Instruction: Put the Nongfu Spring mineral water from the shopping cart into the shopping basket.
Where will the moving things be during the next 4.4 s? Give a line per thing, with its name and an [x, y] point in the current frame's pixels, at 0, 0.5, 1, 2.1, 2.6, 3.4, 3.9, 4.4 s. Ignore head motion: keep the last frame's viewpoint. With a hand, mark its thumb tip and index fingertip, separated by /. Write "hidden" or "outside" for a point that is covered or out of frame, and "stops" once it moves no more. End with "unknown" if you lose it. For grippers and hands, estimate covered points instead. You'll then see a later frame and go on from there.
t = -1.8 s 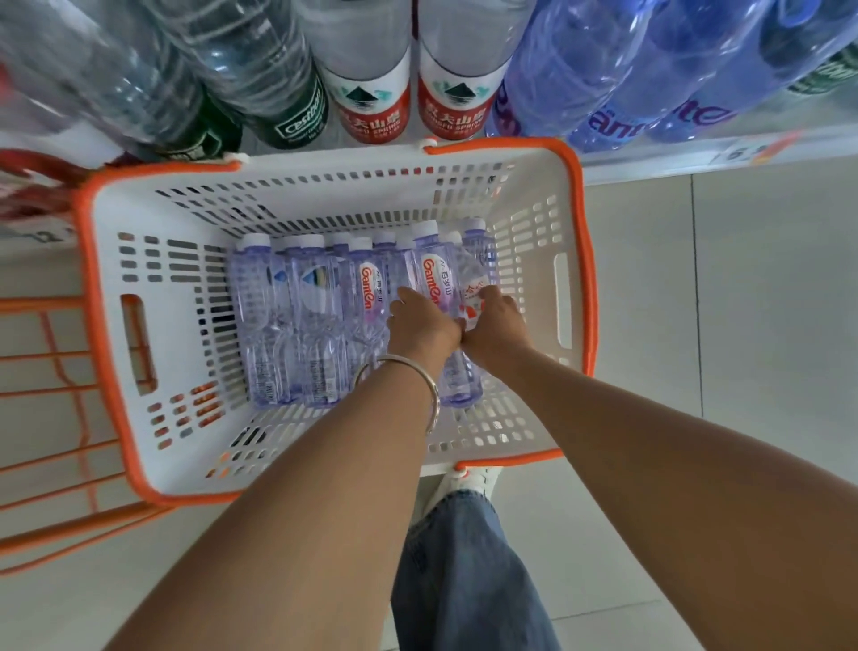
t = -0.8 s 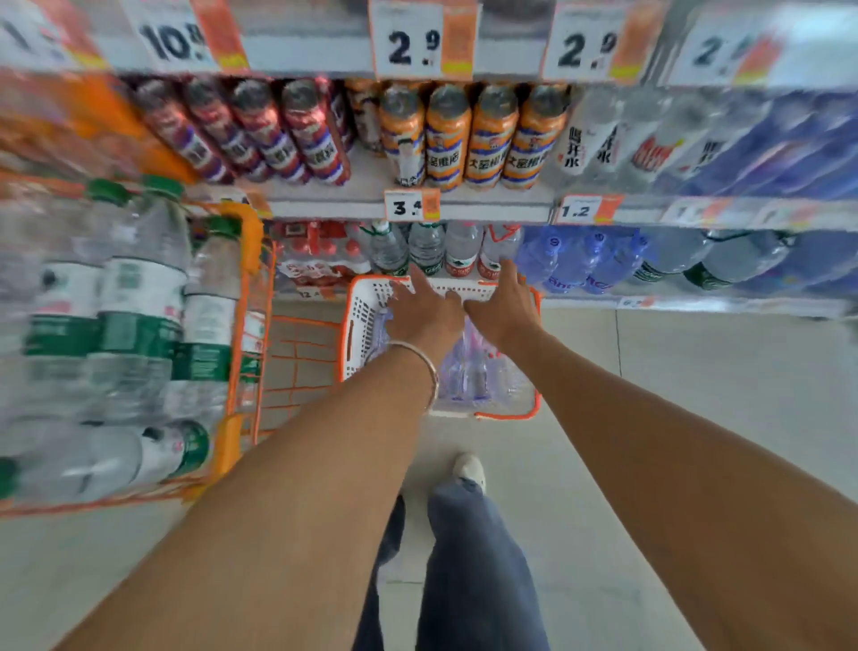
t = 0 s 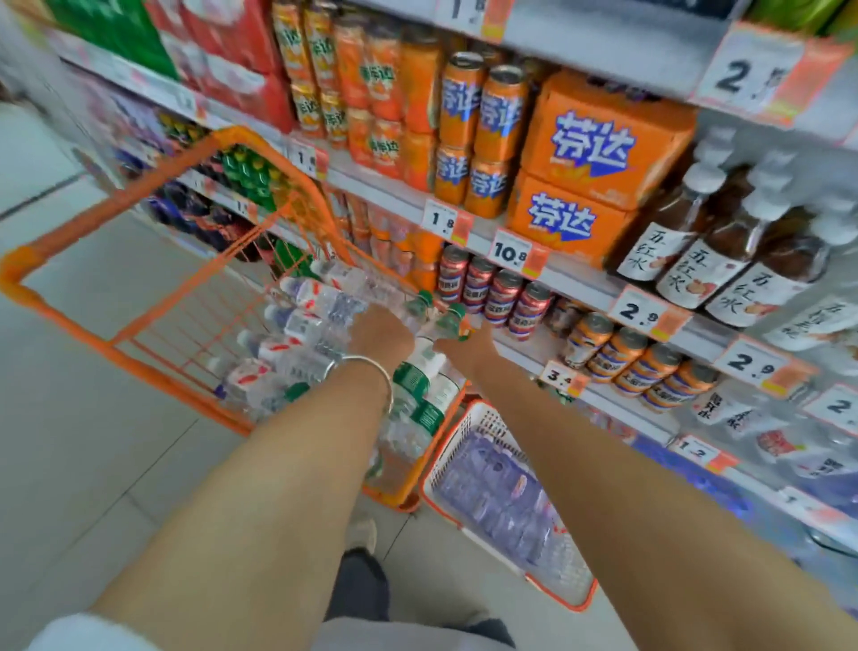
green-capped Nongfu Spring water bottle: [399, 342] [399, 345] [406, 350] [546, 492] [514, 496] [508, 481] stops
green-capped Nongfu Spring water bottle: [422, 365] [421, 377] [432, 370] [573, 517] [528, 517] [522, 510] stops
left hand: [394, 334]/[367, 309] [415, 348]/[381, 321] [427, 346]/[410, 320] [577, 496]/[536, 456] [528, 500]/[506, 475] [526, 486]/[514, 464] [552, 459]/[535, 433] [530, 386]/[501, 356]
right hand: [440, 343]/[492, 328] [401, 339]/[453, 363] [434, 340]/[461, 352] [576, 492]/[606, 505] [533, 509]/[554, 513] [541, 498]/[564, 493] [556, 468]/[587, 460] [533, 412]/[573, 376]

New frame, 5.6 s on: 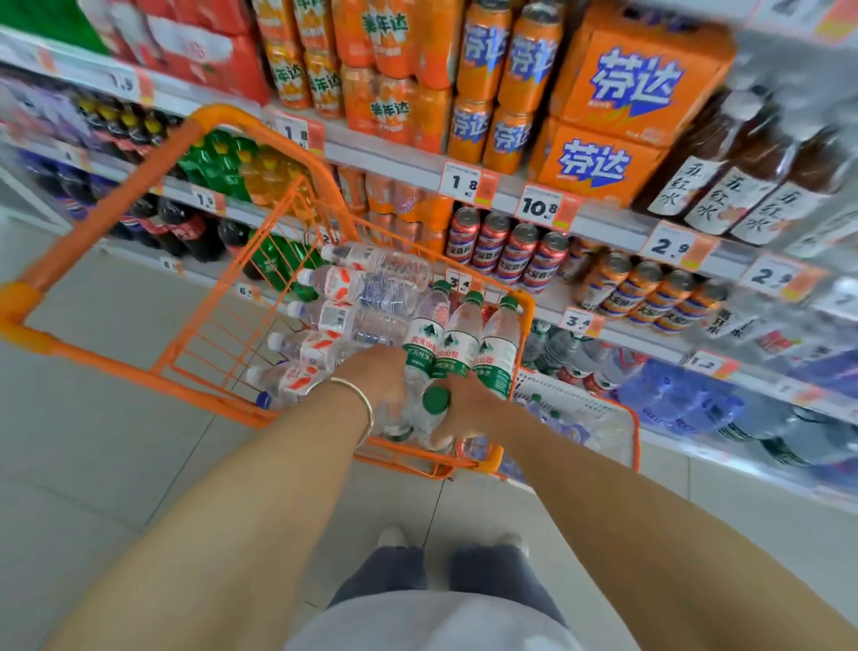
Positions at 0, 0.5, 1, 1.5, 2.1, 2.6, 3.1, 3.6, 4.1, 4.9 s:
green-capped Nongfu Spring water bottle: [393, 407] [437, 341] [607, 368] [607, 420] [559, 466] [552, 456] stops
green-capped Nongfu Spring water bottle: [434, 413] [483, 369] [654, 395] [648, 430] [587, 468] [589, 465] [580, 464] stops
green-capped Nongfu Spring water bottle: [459, 344] [459, 344] [459, 344] [459, 344] [459, 344] [459, 344] [459, 344] [459, 344] [459, 344] [462, 364]
left hand: [393, 419]/[395, 380] [471, 321]/[449, 293] [648, 341]/[623, 334] [637, 391]/[613, 389] [585, 437]/[573, 442] [573, 458]/[572, 432] [627, 408]/[602, 385] [588, 316]/[551, 294] [439, 328]/[417, 315] [450, 317]/[422, 320]
right hand: [436, 443]/[431, 401] [470, 352]/[490, 333] [650, 355]/[649, 361] [640, 406]/[647, 406] [583, 442]/[591, 455] [588, 459]/[603, 450] [626, 423]/[642, 393] [595, 338]/[602, 293] [463, 315]/[503, 279] [453, 308]/[475, 318]

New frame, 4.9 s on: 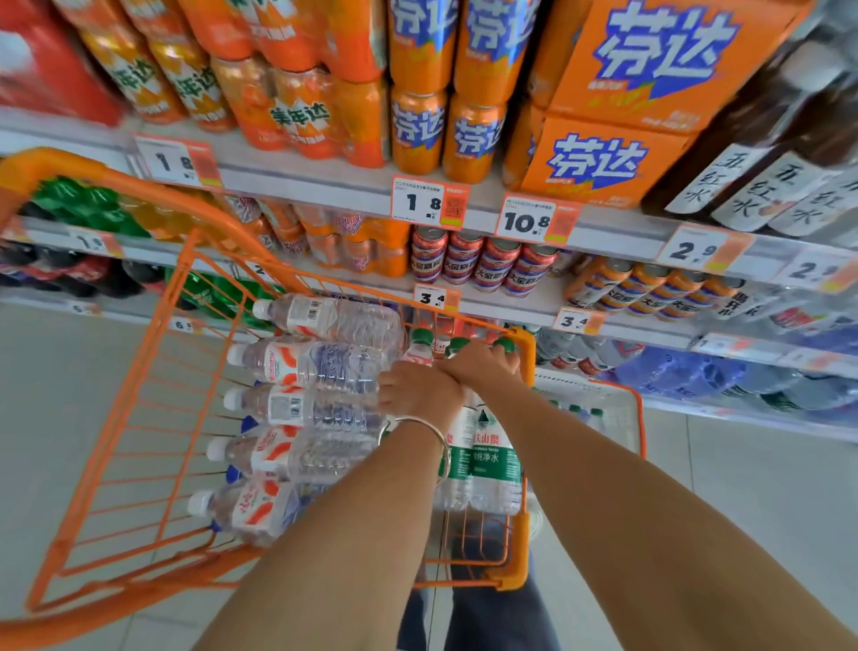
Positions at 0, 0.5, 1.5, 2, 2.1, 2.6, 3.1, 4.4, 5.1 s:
green-capped Nongfu Spring water bottle: [418, 396] [415, 407] [412, 410] [593, 412] [618, 419] [564, 430] [493, 432] [474, 424] [474, 424]
green-capped Nongfu Spring water bottle: [456, 427] [450, 430] [465, 421] [644, 425] [667, 439] [595, 445] [519, 436] [526, 430] [526, 430]
left hand: [433, 375]/[398, 381] [425, 402]/[384, 380] [446, 374]/[397, 341] [644, 369]/[569, 339] [666, 383]/[595, 352] [580, 414]/[545, 392] [506, 422]/[488, 403] [569, 419]/[546, 396] [524, 366]/[498, 349]
right hand: [435, 362]/[462, 362] [430, 362]/[468, 367] [469, 337]/[479, 343] [649, 348]/[656, 352] [666, 364]/[676, 369] [592, 394]/[605, 404] [523, 399]/[526, 404] [571, 446]/[585, 408] [563, 396]/[585, 324]

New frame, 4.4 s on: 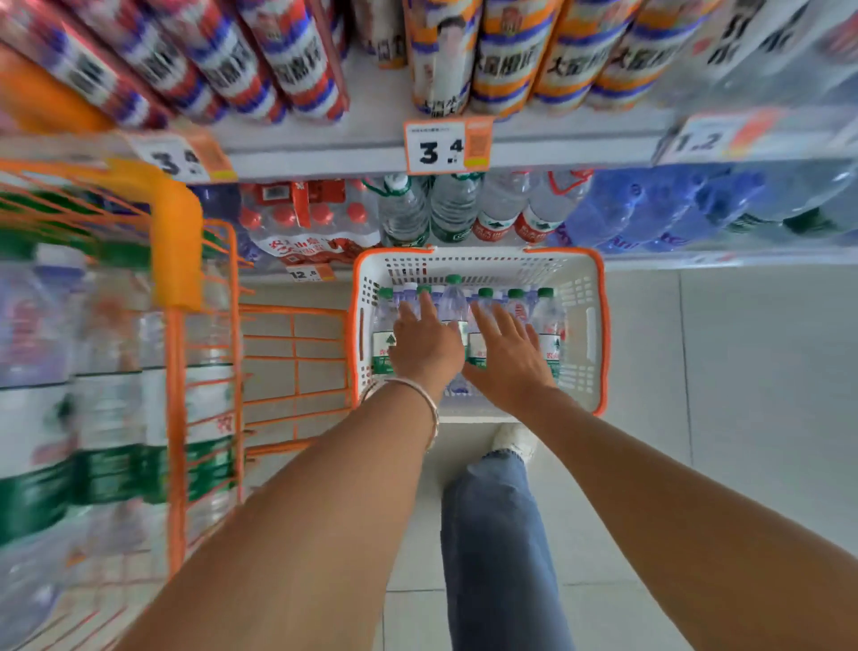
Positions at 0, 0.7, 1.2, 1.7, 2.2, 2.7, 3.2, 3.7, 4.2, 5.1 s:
green-capped Nongfu Spring water bottle: [20, 436] [20, 436] outside outside outside outside outside [253, 342] [472, 324] [438, 329]
green-capped Nongfu Spring water bottle: [194, 409] [194, 409] [194, 409] [155, 399] [233, 380] [221, 395] [33, 436] [438, 370] [516, 337] [471, 342]
left hand: [451, 318]/[419, 289] [22, 250]/outside outside outside outside outside outside [369, 356]/[203, 153] [504, 333]/[427, 275] [456, 334]/[418, 305]
right hand: [458, 358]/[477, 296] [120, 317]/[130, 62] outside/[8, 184] [54, 303]/[98, 197] [128, 295]/[246, 257] [127, 305]/[223, 262] outside/[30, 261] [347, 183]/[478, 142] [488, 283]/[520, 259] [459, 321]/[490, 293]

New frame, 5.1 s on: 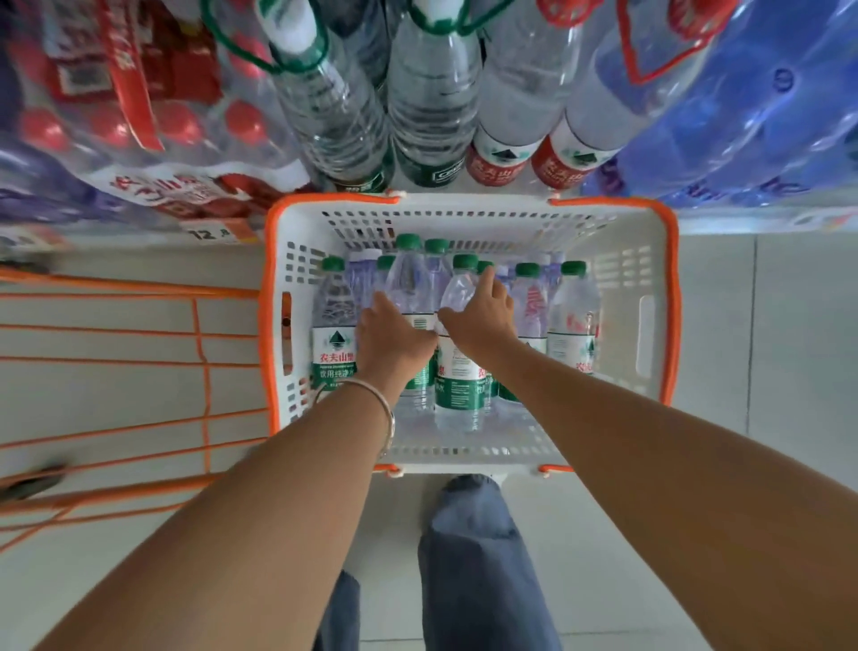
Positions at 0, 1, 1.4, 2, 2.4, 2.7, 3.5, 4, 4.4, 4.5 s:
green-capped Nongfu Spring water bottle: hidden hidden hidden hidden hidden hidden hidden [764, 488] [603, 355] [588, 352]
purple Ganten water bottle with white cap: hidden hidden hidden hidden outside hidden hidden [606, 419] [544, 340] [535, 334]

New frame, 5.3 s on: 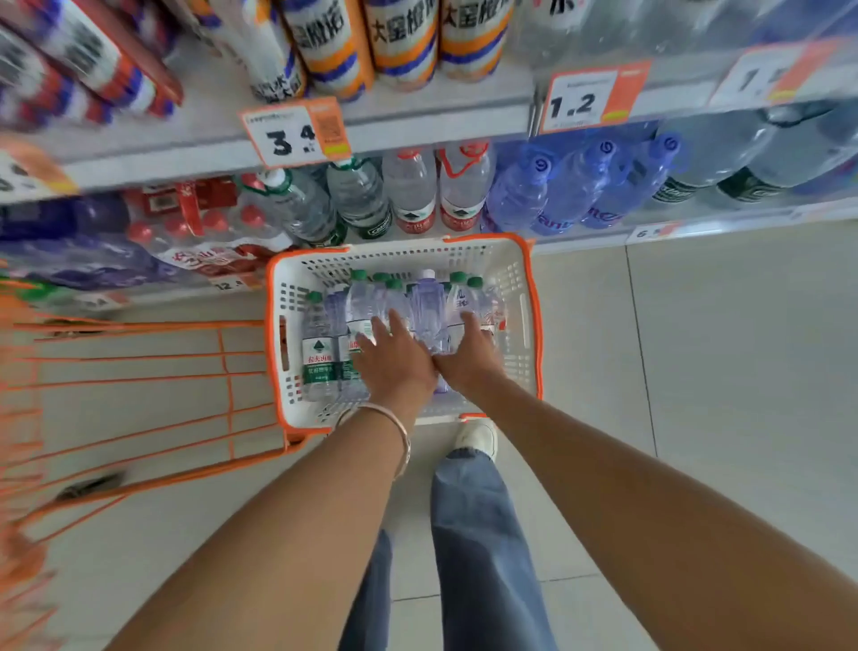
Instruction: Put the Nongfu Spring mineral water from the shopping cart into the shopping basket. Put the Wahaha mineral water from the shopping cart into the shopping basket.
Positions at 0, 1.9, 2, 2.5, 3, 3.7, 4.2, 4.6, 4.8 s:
clear Wahaha bottle with red-white label: outside outside outside outside hidden [273, 374] [464, 346] [455, 336] [448, 334]
clear Wahaha bottle with red-white label: outside outside outside outside hidden [381, 342] [504, 328] stops
left hand: [418, 339]/[388, 309] outside outside outside unknown
right hand: [426, 354]/[462, 310] outside outside outside unknown

